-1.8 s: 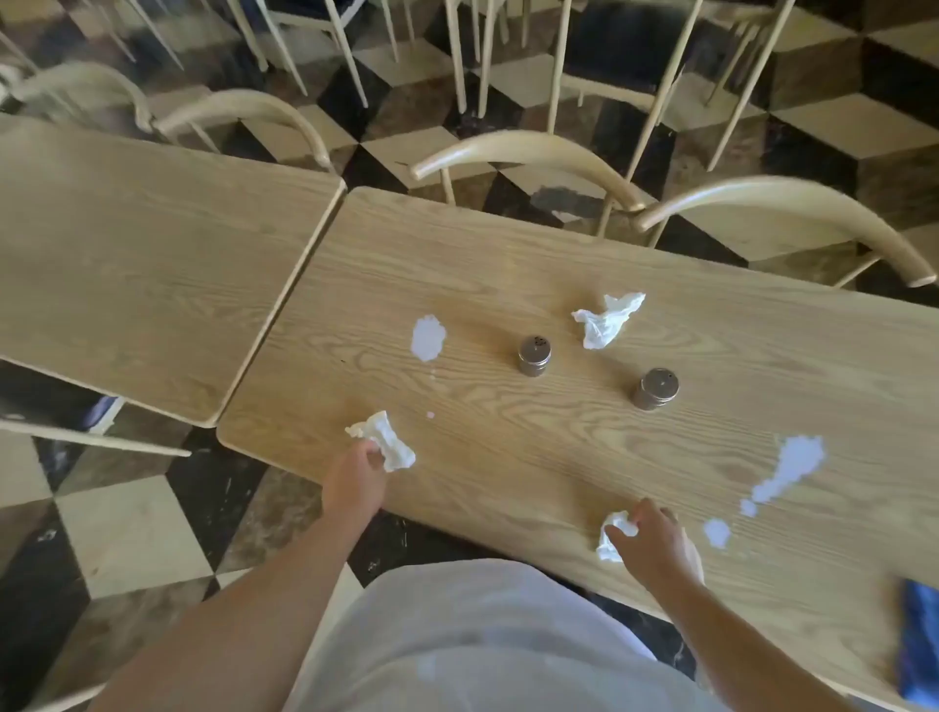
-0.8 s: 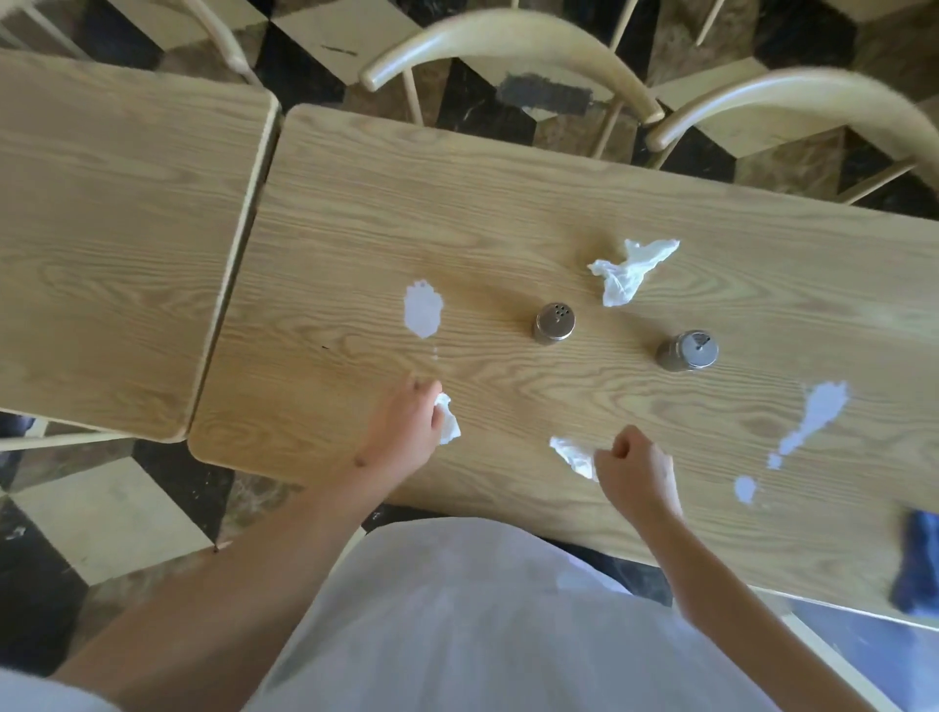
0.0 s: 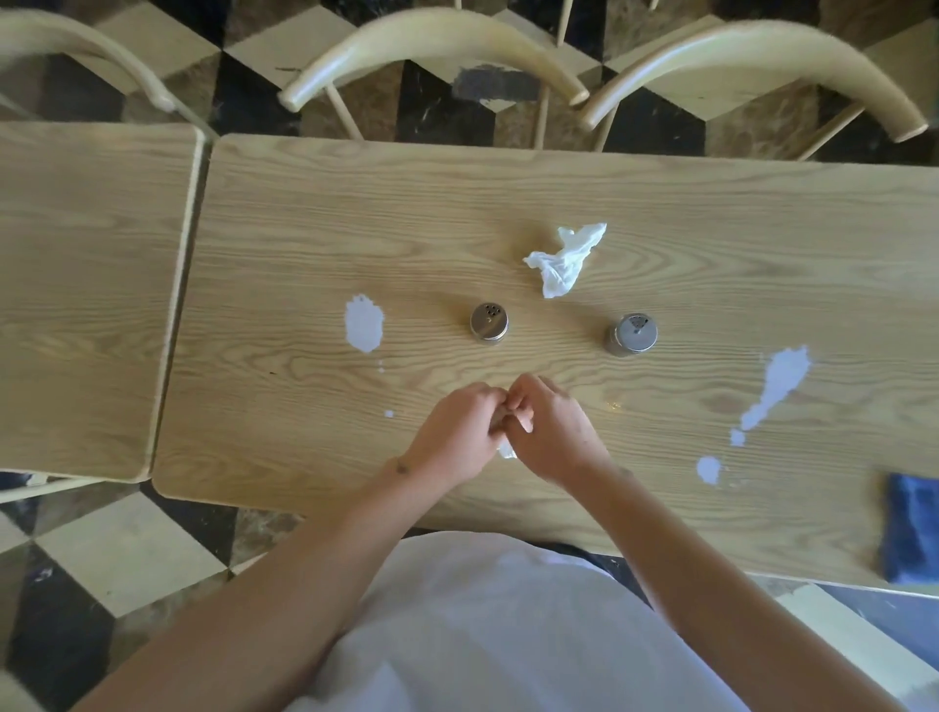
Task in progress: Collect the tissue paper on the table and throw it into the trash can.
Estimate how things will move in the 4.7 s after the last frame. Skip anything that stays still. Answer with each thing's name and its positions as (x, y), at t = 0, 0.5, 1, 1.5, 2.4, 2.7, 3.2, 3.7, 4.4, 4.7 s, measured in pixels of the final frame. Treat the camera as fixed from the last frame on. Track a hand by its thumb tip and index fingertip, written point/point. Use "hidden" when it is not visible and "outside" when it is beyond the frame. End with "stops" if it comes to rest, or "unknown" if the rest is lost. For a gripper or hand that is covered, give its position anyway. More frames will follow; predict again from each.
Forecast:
crumpled white tissue: (440, 429) (479, 424) (460, 461) (288, 622) hidden hidden outside outside (119, 573) outside
crumpled white tissue: (565, 260) (567, 250) (569, 259) (450, 548) (131, 617) hidden hidden hidden hidden outside
left hand: (501, 423)/(506, 419) (464, 424)/(464, 414) (447, 462)/(443, 435) (285, 622)/(271, 616) outside outside outside outside (101, 565)/(132, 547) outside
right hand: (517, 421)/(510, 408) (558, 279)/(566, 244) (568, 286)/(567, 269) (447, 548)/(452, 563) (121, 630)/(138, 616) outside/(3, 600) outside outside (159, 641)/(176, 626) outside

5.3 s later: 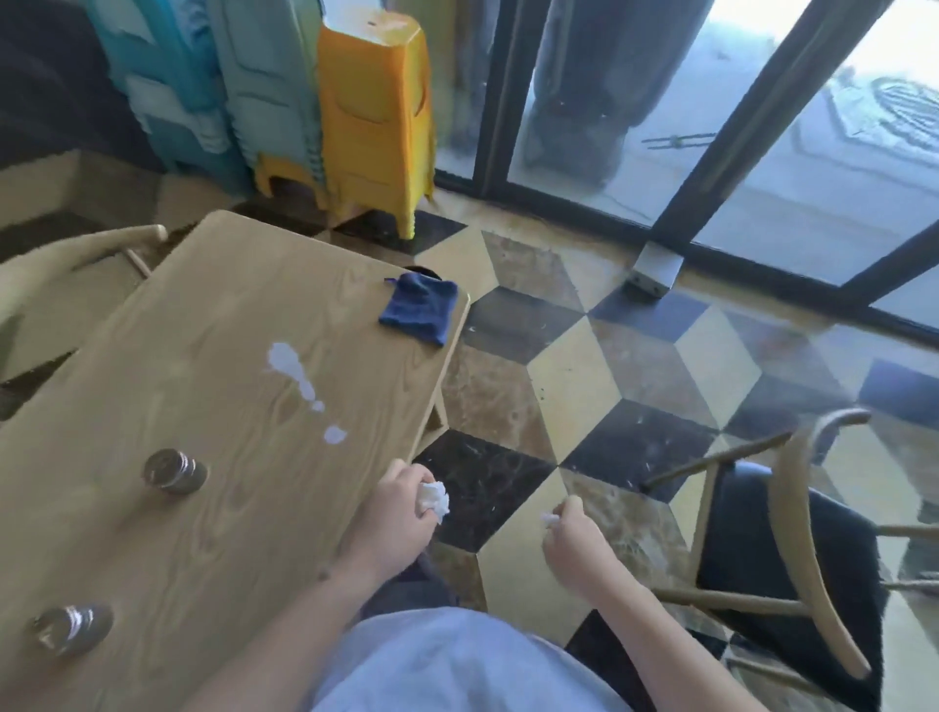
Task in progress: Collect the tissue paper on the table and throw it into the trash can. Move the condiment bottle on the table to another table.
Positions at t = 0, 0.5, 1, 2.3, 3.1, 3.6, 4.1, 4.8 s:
crumpled white tissue: (433, 501) (389, 340) (408, 234) hidden hidden hidden hidden hidden
crumpled white tissue: (550, 521) (470, 337) (457, 228) hidden hidden hidden hidden hidden
shaker with round-holed metal lid: (72, 628) (72, 628) (72, 628) (72, 628) (72, 628) (72, 628) (72, 628) (77, 688)
shaker with slotted metal lid: (175, 471) (175, 471) (175, 471) (175, 471) (175, 471) (175, 471) (175, 471) (165, 522)
left hand: (427, 505)/(433, 492) (384, 344)/(382, 329) (401, 236)/(400, 228) (435, 243)/(433, 245) (479, 443)/(473, 445) (445, 581)/(437, 584) (97, 608)/(24, 675) (96, 669)/(25, 697)
right hand: (556, 531)/(558, 513) (469, 338)/(472, 343) (459, 227)/(448, 225) (467, 244)/(461, 250) (448, 387)/(436, 390) (372, 474)/(353, 473) (149, 504)/(134, 441) (147, 546)/(135, 527)

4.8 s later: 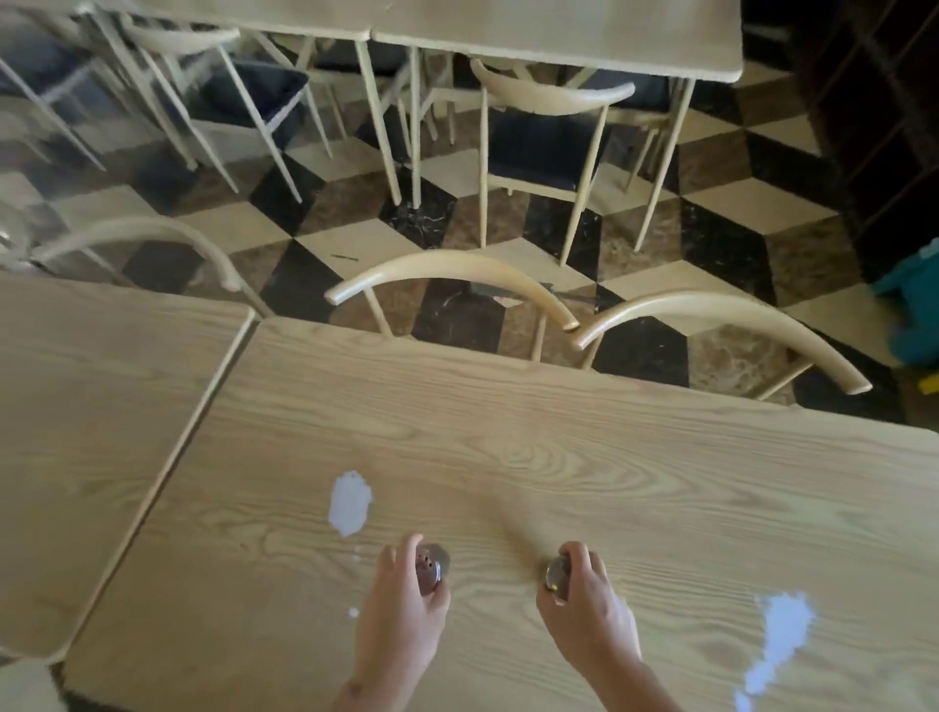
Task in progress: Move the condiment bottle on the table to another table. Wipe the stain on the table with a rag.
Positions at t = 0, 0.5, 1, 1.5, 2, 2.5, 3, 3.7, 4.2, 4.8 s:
shaker with round-holed metal lid: (430, 567) outside outside outside outside outside outside outside outside hidden
shaker with slotted metal lid: (560, 574) (244, 670) outside outside outside outside outside (34, 466) stops
left hand: (444, 585)/(426, 540) outside outside outside outside outside outside outside outside outside
right hand: (541, 582)/(555, 557) outside/(225, 666) outside outside outside outside outside outside/(14, 482) outside outside

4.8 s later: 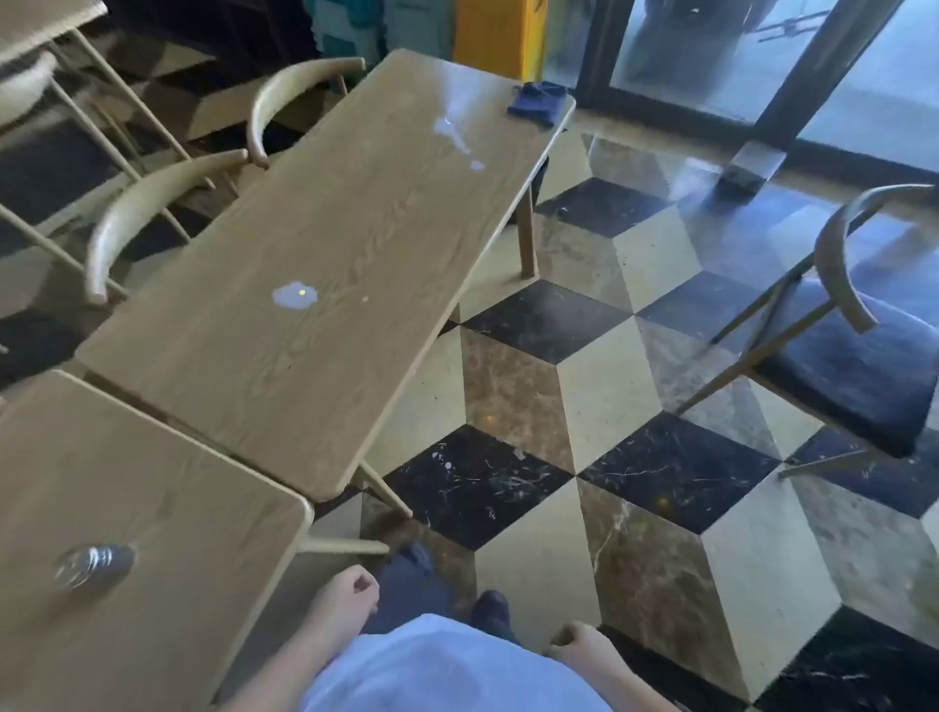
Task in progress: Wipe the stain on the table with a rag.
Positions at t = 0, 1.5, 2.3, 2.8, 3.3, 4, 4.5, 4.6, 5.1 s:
blue rag: (538, 101) (538, 101) (538, 101) (538, 101) (537, 100) (531, 100) (436, 102) (405, 91) (377, 96)
left hand: (369, 594)/(373, 604) (512, 275)/(515, 272) (531, 166)/(531, 166) (544, 210)/(550, 220) (582, 192)/(587, 194) (459, 175)/(435, 176) (462, 186)/(436, 186) stops
right hand: (548, 649)/(556, 655) (673, 274)/(673, 280) (649, 163)/(646, 170) (572, 98)/(572, 101) (547, 107)/(531, 100) (527, 113)/(508, 110) (430, 113)/(411, 109) (393, 93)/(380, 96) (370, 98)/(355, 97)

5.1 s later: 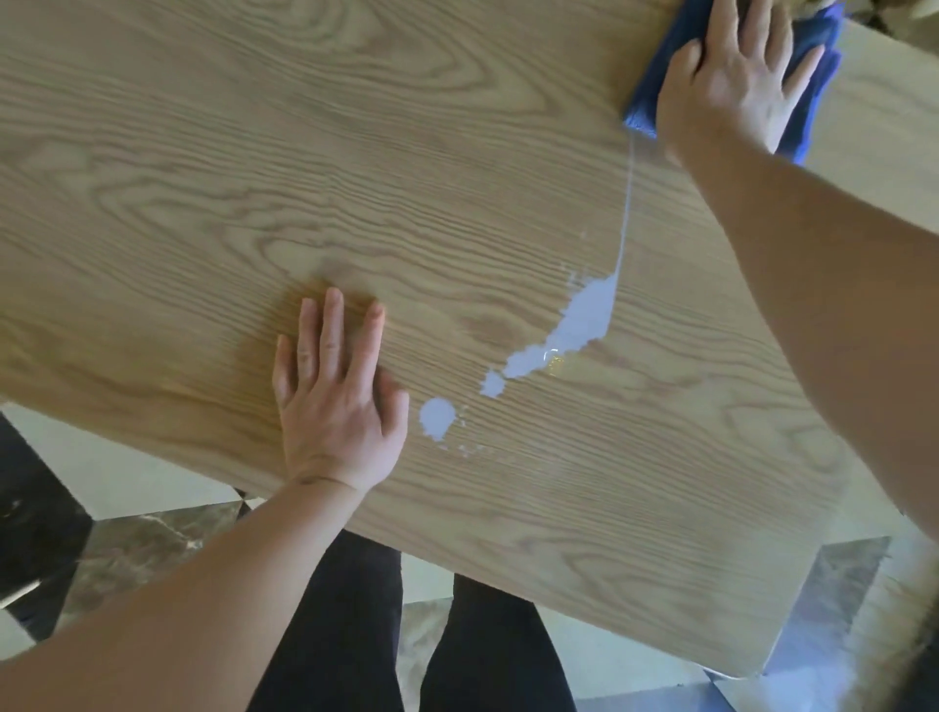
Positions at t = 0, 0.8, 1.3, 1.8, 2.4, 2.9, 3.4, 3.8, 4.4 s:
blue rag: (734, 76) (522, 539) (701, 191) (705, 134) (486, 528) (602, 287) (780, 111) (544, 52) (823, 322)
right hand: (703, 51)/(727, 3) (488, 524)/(533, 471) (670, 161)/(721, 110) (669, 106)/(715, 57) (448, 509)/(495, 459) (561, 266)/(610, 209) (755, 60)/(818, 34) (492, 28)/outside (802, 277)/(867, 255)

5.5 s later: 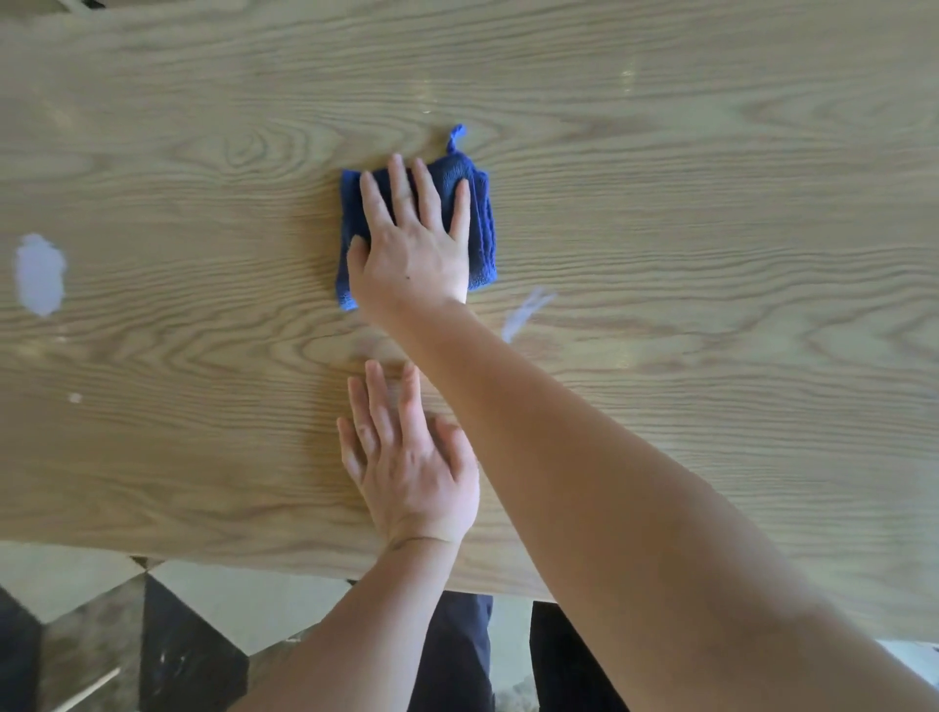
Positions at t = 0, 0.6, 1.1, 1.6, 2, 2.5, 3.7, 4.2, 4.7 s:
blue rag: (418, 229) (633, 424) (512, 524) (543, 231) (551, 355) (412, 544) (195, 348) (73, 505) (109, 147)
left hand: (439, 426)/(406, 379) (377, 473)/(373, 415) (331, 498)/(318, 438) (335, 503)/(319, 438) (336, 505)/(324, 443) (176, 585)/(192, 520) outside outside outside
right hand: (364, 237)/(374, 175) (581, 411)/(627, 351) (460, 519)/(484, 450) (488, 234)/(514, 167) (499, 371)/(524, 309) (353, 554)/(394, 483) (145, 349)/(171, 295) (34, 495)/(73, 443) (68, 149)/(87, 98)

